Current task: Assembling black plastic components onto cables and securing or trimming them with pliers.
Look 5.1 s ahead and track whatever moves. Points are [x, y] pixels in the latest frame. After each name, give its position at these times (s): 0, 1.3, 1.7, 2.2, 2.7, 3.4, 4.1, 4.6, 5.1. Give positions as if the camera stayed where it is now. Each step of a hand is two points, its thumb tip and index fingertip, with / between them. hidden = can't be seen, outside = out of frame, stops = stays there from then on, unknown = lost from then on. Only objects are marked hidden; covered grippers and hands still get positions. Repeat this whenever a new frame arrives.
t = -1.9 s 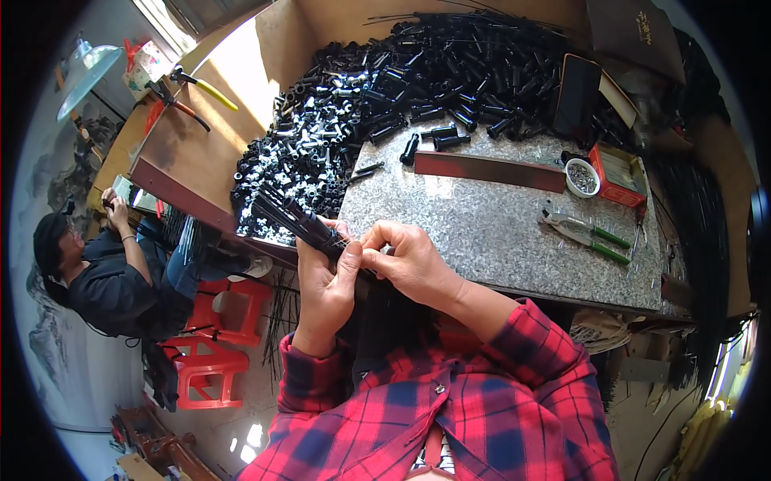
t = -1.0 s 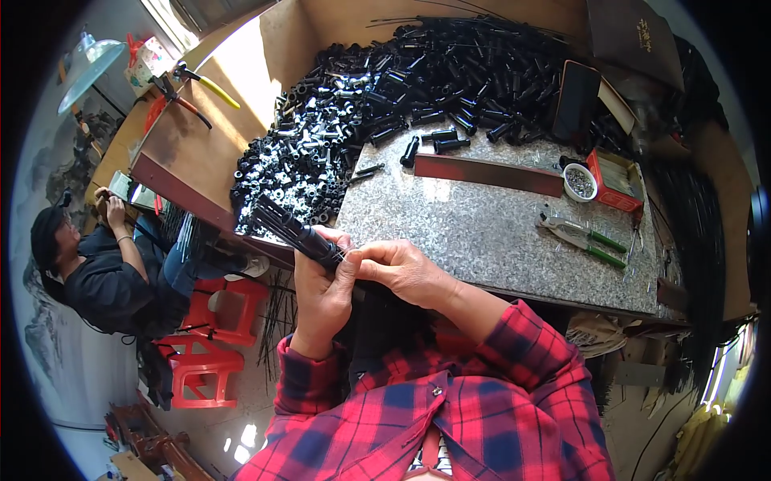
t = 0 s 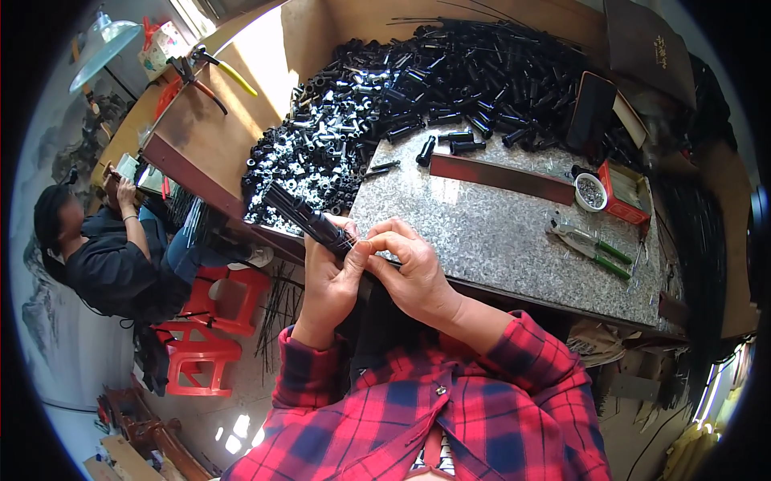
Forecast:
bundle of black ribs wired to a plastic runner: [314, 224] [314, 229] [313, 227] [315, 232] [312, 232] [323, 236] [331, 236] [355, 240] [368, 242]
green-handled pincer pliers: [590, 247] [590, 247] [590, 247] [590, 247] [590, 247] [590, 247] [590, 247] [587, 245] [582, 230]
left hand: [364, 243]/[352, 232] [364, 243]/[350, 237] [363, 246]/[351, 236] [366, 247]/[351, 237] [360, 242]/[347, 234] [374, 249]/[363, 238] [381, 243]/[371, 235] [409, 248]/[394, 240] [422, 254]/[412, 242]
right hand: [369, 259]/[367, 250] [362, 259]/[372, 257] [361, 269]/[355, 262] [363, 267]/[356, 265] [365, 263]/[357, 265] [372, 264]/[364, 262] [434, 266]/[435, 249] [597, 259]/[607, 249] [583, 261]/[596, 251]

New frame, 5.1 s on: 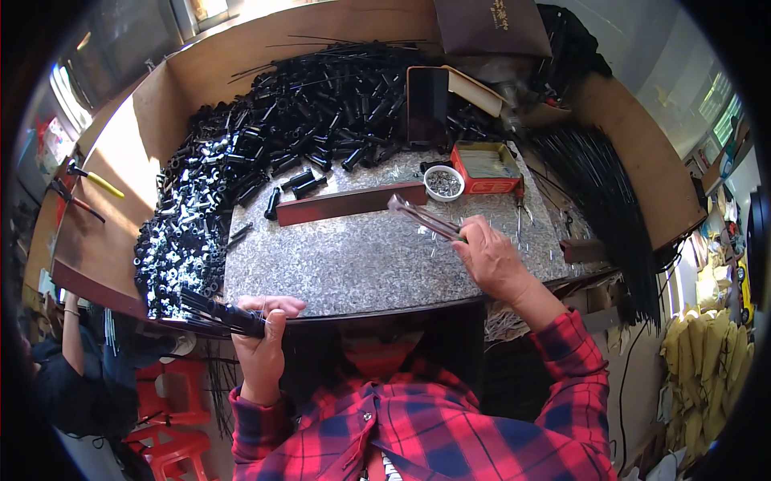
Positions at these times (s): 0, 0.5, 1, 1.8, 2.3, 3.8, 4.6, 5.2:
bundle of black ribs wired to a plastic runner: [229, 316] [248, 320] [249, 326] [249, 331] [248, 340] [248, 330] [251, 329] [268, 333]
green-handled pincer pliers: [438, 225] [377, 275] [332, 291] [337, 307] [341, 363] [343, 345] [358, 328] [361, 334]
left hand: [277, 311]/[266, 303] [317, 340]/[276, 303] [312, 349]/[272, 303] [302, 360]/[278, 309] [296, 380]/[296, 334] [290, 377]/[284, 307] [289, 377]/[287, 311] [317, 372]/[288, 327]
right hand: [453, 252]/[464, 236] [401, 277]/[411, 262] [360, 282]/[360, 268] [363, 307]/[369, 292] [368, 396]/[362, 375] [371, 360]/[364, 358] [392, 330]/[392, 310] [392, 331]/[400, 316]

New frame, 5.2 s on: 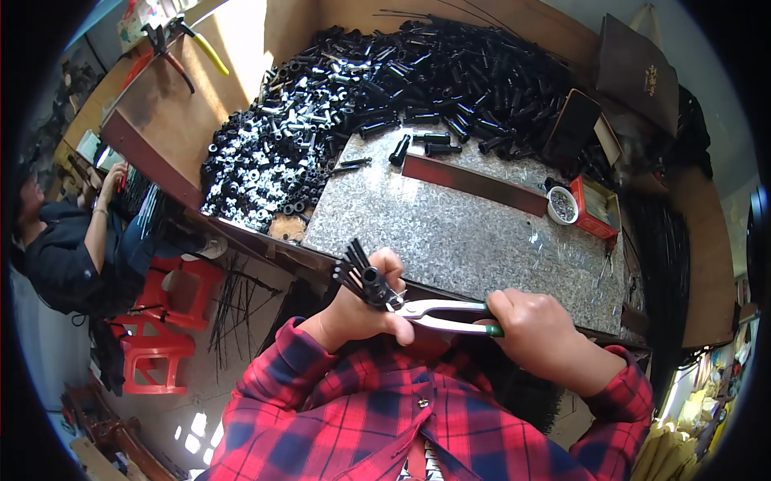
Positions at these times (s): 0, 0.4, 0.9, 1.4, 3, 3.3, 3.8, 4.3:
bundle of black ribs wired to a plastic runner: [367, 280] [350, 277] [351, 280] [338, 284] [346, 256] [347, 256] [340, 256] [323, 268]
green-handled pincer pliers: [464, 316] [444, 265] [383, 267] [406, 236] [459, 277] [461, 280] [458, 280] [445, 291]
left hand: [410, 340]/[388, 281] [364, 314]/[389, 282] [369, 317]/[397, 288] [401, 308]/[378, 297] [402, 292]/[380, 268] [403, 289]/[379, 265] [398, 287]/[376, 264] [377, 309]/[362, 275]
right hand: [488, 324]/[503, 313] [443, 299]/[443, 290] [402, 297]/[405, 285] [412, 281]/[419, 262] [500, 268]/[516, 277] [506, 274]/[516, 286] [498, 275]/[513, 285] [488, 292]/[507, 297]

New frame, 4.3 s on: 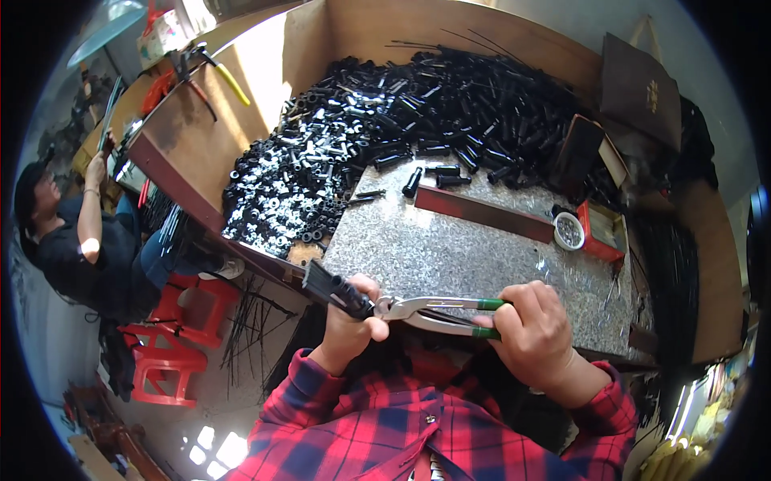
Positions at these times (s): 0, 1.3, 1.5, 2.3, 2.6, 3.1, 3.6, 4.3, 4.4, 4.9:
bundle of black ribs wired to a plastic runner: [340, 292] [360, 302] [378, 313] [382, 306] [372, 298] [359, 289] [347, 292] [373, 323] [364, 318] [353, 312]
green-handled pincer pliers: [453, 315] [466, 334] [461, 364] [461, 343] [454, 336] [449, 332] [473, 304] [504, 203] [508, 206] [469, 308]
left hand: [389, 331]/[376, 299] [406, 357]/[412, 304] [402, 374]/[424, 324] [414, 358]/[426, 310] [409, 344]/[419, 297] [406, 328]/[400, 282] [399, 320]/[383, 279] [427, 357]/[413, 289] [420, 348]/[403, 290] [408, 331]/[381, 318]
right hand: [494, 316]/[511, 320] [493, 358]/[506, 322] [495, 390]/[486, 390] [478, 364]/[472, 346] [455, 359]/[468, 348] [442, 356]/[457, 357] [456, 338]/[455, 341] [506, 199]/[465, 206] [494, 222]/[456, 223] [491, 308]/[492, 300]

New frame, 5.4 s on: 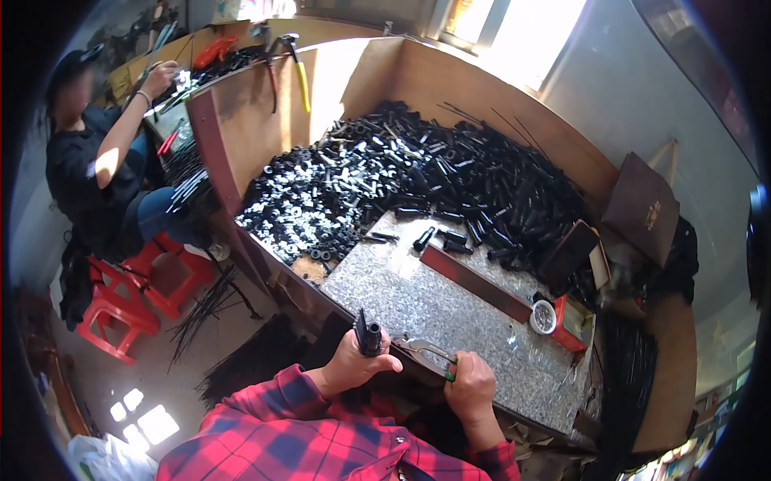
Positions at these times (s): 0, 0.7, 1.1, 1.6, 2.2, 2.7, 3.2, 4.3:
bundle of black ribs wired to a plastic runner: [367, 335] [322, 303] [314, 306] [319, 329] [319, 325] [316, 322] [304, 323] [353, 335]
green-handled pincer pliers: [437, 357] [460, 324] [388, 234] [342, 202] [377, 213] [318, 224] [355, 219] [539, 310]
left hand: [401, 365]/[380, 355] [360, 326]/[357, 315] [354, 331]/[350, 314] [358, 354]/[351, 332] [358, 350]/[352, 327] [356, 346]/[348, 325] [344, 346]/[338, 323] [390, 365]/[379, 339]
right hand: [456, 364]/[459, 361] [456, 343]/[475, 322] [398, 249]/[405, 245] [360, 212]/[362, 209] [389, 229]/[398, 225] [334, 235]/[344, 229] [372, 231]/[379, 227] [551, 323]/[551, 316]

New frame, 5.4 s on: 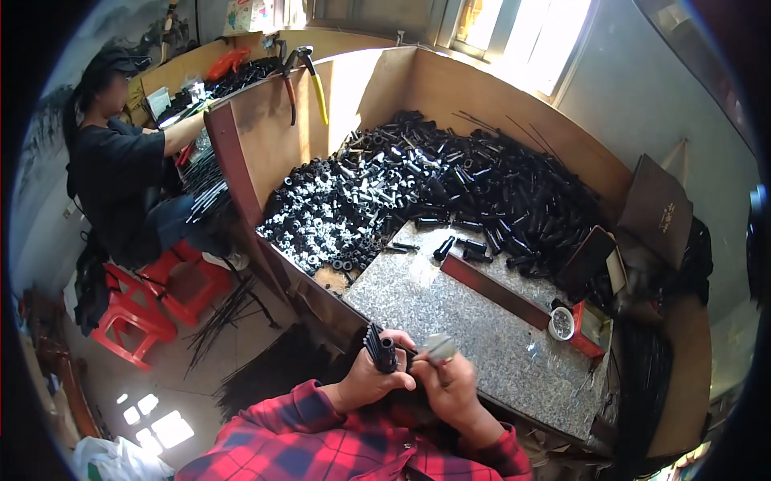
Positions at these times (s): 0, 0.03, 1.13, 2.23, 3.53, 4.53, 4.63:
bundle of black ribs wired to a plastic runner: [381, 349] [378, 348] [375, 351] [363, 341] [328, 322] [356, 331] [357, 330]
green-handled pincer pliers: [441, 364] [434, 366] [420, 369] [411, 360] [433, 376] stops
left hand: [416, 387]/[408, 345] [415, 386]/[408, 345] [411, 388]/[406, 345] [400, 379]/[397, 339] [361, 365]/[381, 333] [396, 377]/[396, 350] [399, 375]/[397, 350]
right hand: [425, 364]/[427, 360] [418, 366]/[421, 361] [400, 372]/[402, 364] [387, 365]/[394, 359] [452, 401]/[447, 360] [453, 392]/[443, 354] [455, 391]/[444, 354]

